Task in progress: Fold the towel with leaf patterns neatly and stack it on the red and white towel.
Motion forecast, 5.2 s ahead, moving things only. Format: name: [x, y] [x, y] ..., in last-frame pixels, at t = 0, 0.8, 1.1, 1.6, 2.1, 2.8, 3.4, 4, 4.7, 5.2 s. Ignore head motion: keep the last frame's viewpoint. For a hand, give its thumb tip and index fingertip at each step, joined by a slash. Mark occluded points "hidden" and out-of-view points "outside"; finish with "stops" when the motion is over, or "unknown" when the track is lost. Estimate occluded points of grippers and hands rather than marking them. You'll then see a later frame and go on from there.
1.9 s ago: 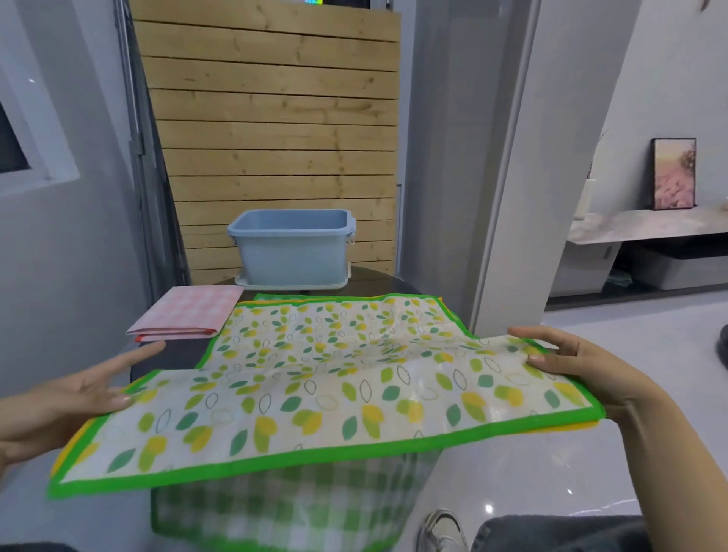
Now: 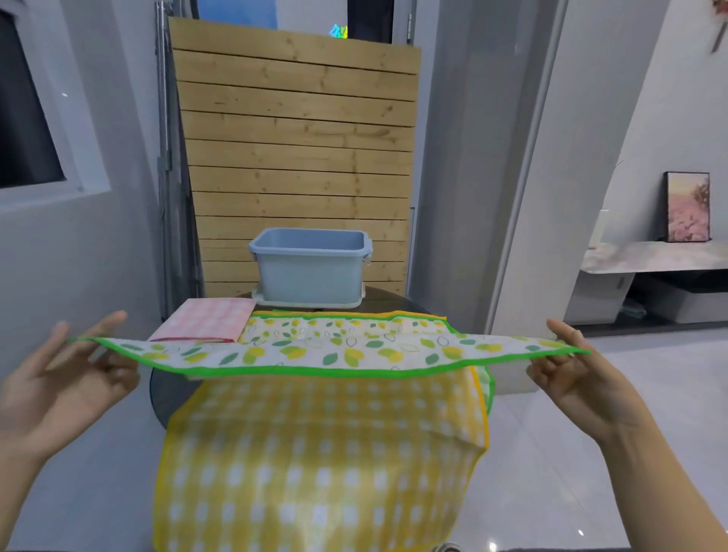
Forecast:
leaf-patterned towel with green trim: [339, 349] [339, 354] [343, 365] [346, 366] [346, 373] [341, 369] [337, 362] [343, 364] [327, 366] [335, 373]
left hand: [56, 329]/[138, 317] [151, 321]/[164, 323] [187, 316]/[182, 341] [225, 343]/[222, 353] [224, 359]/[217, 365] [343, 401]/[344, 367] [342, 401]/[344, 366] [344, 401]/[344, 368] [259, 384]/[260, 361] [313, 330]/[314, 323]
right hand: [584, 347]/[555, 330] [524, 318]/[517, 336] [493, 330]/[494, 349] [463, 357]/[471, 371] [464, 363]/[473, 377] [467, 362]/[475, 377] [343, 379]/[351, 362] [388, 374]/[395, 358] [340, 384]/[346, 364] [341, 376]/[351, 368]

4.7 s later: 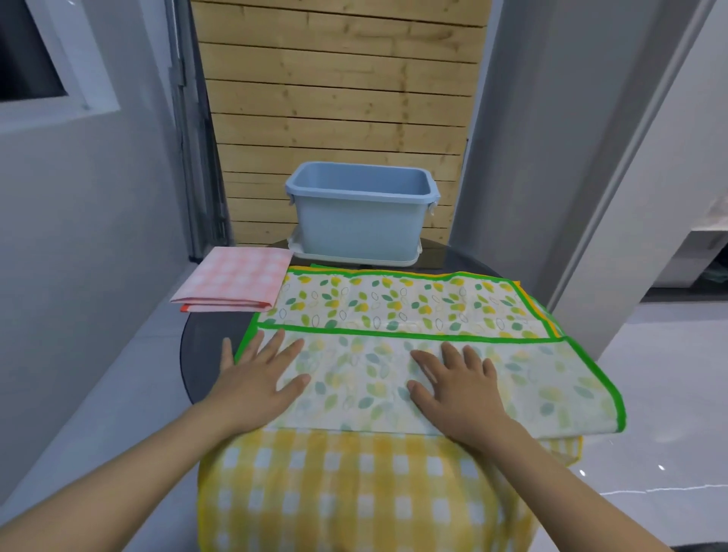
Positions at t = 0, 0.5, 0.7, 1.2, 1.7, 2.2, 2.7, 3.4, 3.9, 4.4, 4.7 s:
leaf-patterned towel with green trim: [392, 351] [393, 350] [392, 352] [387, 353] [389, 332] [403, 349] [409, 367] [409, 377] [415, 380] [399, 380] [389, 381]
left hand: [313, 375]/[307, 335] [365, 295]/[365, 285] [373, 283]/[366, 269] [374, 268]/[367, 272] [397, 233]/[387, 234] [403, 295]/[391, 296] [388, 390]/[377, 390] [392, 397]/[372, 416] [437, 386]/[427, 345] [438, 386]/[434, 348] [437, 383]/[425, 342]
right hand: [414, 380]/[412, 346] [406, 361]/[414, 347] [406, 358]/[414, 343] [405, 358]/[414, 342] [408, 356]/[418, 344] [430, 338]/[447, 306] [448, 371]/[438, 359] [439, 416]/[434, 413] [469, 412]/[466, 417] [470, 352]/[476, 328] [485, 350]/[501, 331]

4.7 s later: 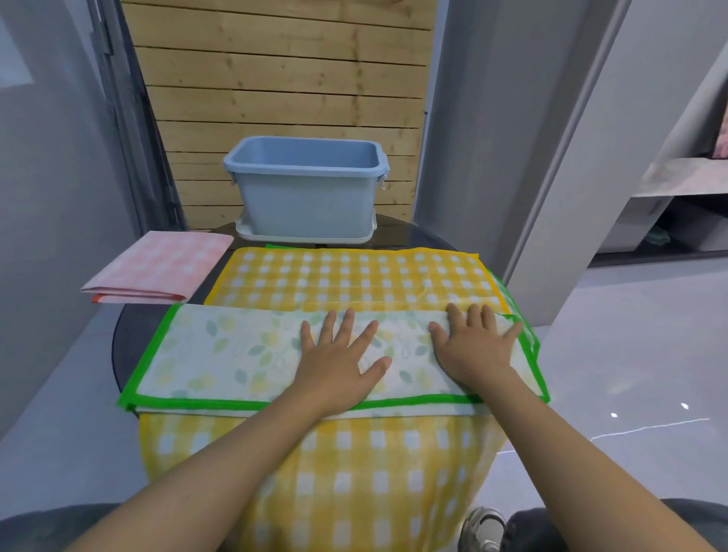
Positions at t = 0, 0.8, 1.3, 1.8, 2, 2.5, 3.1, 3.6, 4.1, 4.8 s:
leaf-patterned towel with green trim: [341, 359] [343, 356] [345, 358] [345, 356] [344, 359] [357, 356] [343, 357] [369, 355] [364, 356] [377, 357]
left hand: [386, 356]/[376, 317] [388, 356]/[378, 316] [388, 355]/[378, 315] [388, 355]/[378, 314] [387, 357]/[378, 316] [372, 352]/[357, 311] [260, 354]/[259, 309] [239, 330]/[227, 299] [206, 327]/[205, 321] [258, 243]/[274, 253]
right hand: [435, 320]/[452, 301] [488, 300]/[490, 310] [486, 308]/[504, 314] [508, 294]/[516, 298] [499, 306]/[517, 302] [393, 332]/[395, 303] [342, 330]/[340, 312] [283, 381]/[286, 309] [279, 399]/[286, 313] [311, 318]/[326, 302]

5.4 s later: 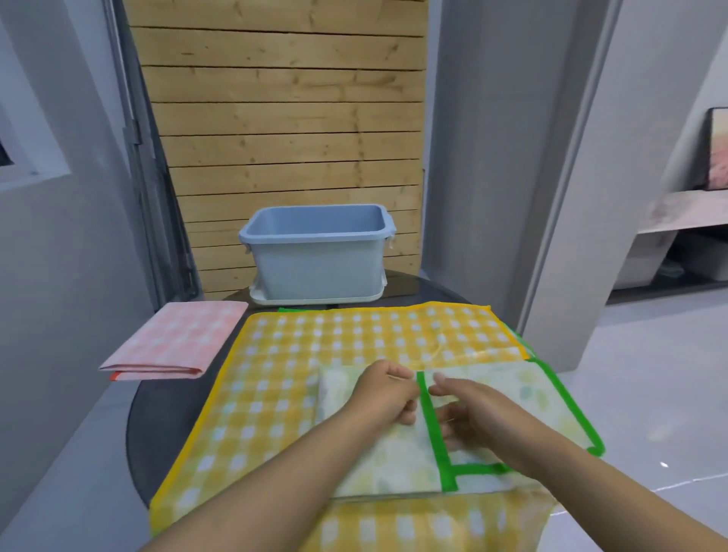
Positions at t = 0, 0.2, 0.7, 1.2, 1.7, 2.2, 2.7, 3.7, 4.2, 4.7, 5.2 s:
leaf-patterned towel with green trim: [438, 427] [441, 428] [439, 433] [376, 400] [344, 408] [348, 406] [354, 407] [358, 399] [374, 420] [377, 441] [372, 442]
left hand: [414, 387]/[411, 376] [399, 377]/[411, 372] [405, 376]/[396, 371] [337, 380]/[315, 388] [349, 452]/[331, 390] [359, 456]/[336, 399] [319, 377]/[327, 378] [311, 341]/[310, 348] [298, 347]/[319, 370] [324, 409]/[329, 392] [351, 423]/[330, 386]
right hand: [425, 379]/[423, 398] [419, 440]/[423, 398] [431, 431]/[420, 394] [412, 385]/[396, 349] [367, 412]/[357, 395] [375, 432]/[392, 371] [364, 429]/[386, 428] [387, 368]/[404, 354] [422, 334]/[400, 353] [397, 388]/[395, 364] [395, 398]/[385, 361]

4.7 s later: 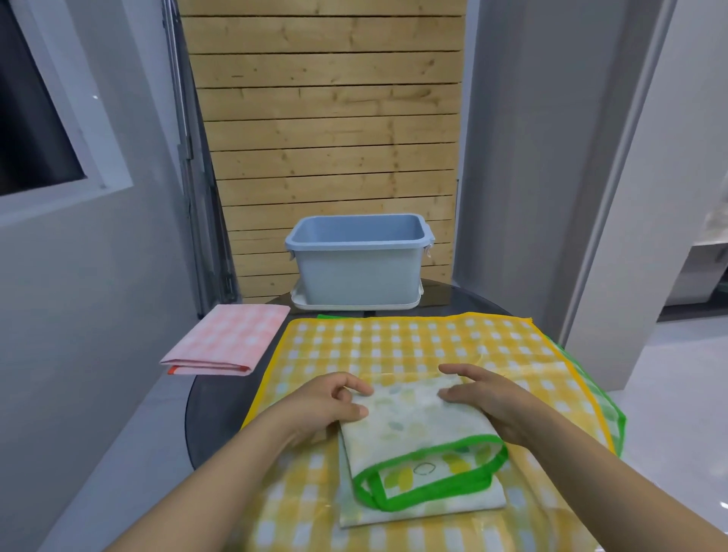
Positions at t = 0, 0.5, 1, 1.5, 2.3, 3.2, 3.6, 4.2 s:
leaf-patterned towel with green trim: [419, 446] [413, 447] [414, 450] [406, 454] [406, 451] [352, 364] [314, 321] [307, 315]
left hand: [366, 410]/[371, 394] [393, 426]/[371, 389] [406, 441]/[373, 387] [413, 451]/[379, 389] [375, 432]/[339, 386] [315, 368]/[322, 358] [322, 325]/[335, 330] [300, 313]/[315, 300]
right hand: [438, 394]/[435, 370] [436, 404]/[425, 367] [437, 409]/[424, 369] [426, 438]/[409, 384] [432, 414]/[468, 374] [393, 348]/[416, 323] [324, 299]/[321, 288] [341, 302]/[328, 299]

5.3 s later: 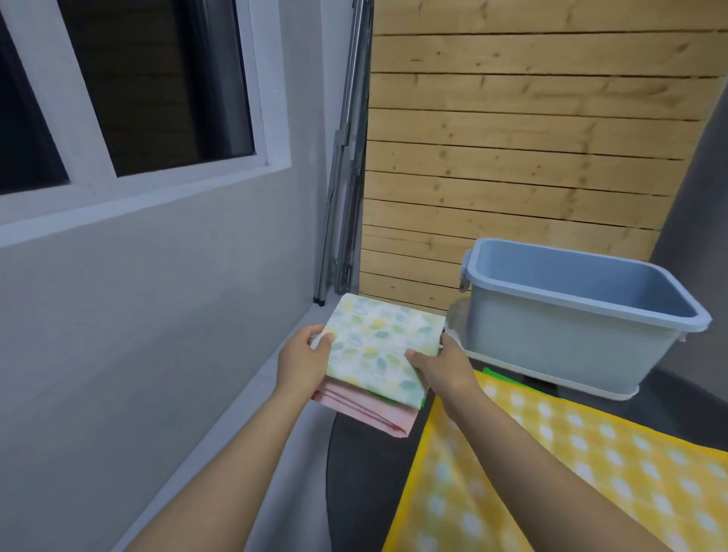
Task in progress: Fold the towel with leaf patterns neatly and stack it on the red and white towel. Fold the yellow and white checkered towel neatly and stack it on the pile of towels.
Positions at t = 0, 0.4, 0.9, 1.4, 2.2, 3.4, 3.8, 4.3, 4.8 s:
leaf-patterned towel with green trim: [379, 347] [379, 365] [391, 367] [403, 386] outside stops
yellow and white checkered towel: [574, 489] [574, 489] [574, 489] [574, 489] [582, 510] [572, 526] [598, 535] [619, 533] [660, 529]
left hand: [327, 332]/[326, 328] [336, 363]/[338, 361] [358, 368]/[359, 356] [374, 376]/[359, 354] outside outside outside outside outside
right hand: [404, 350]/[420, 337] [404, 381]/[448, 352] [432, 388]/[431, 355] [453, 406]/[453, 377] outside outside outside unknown

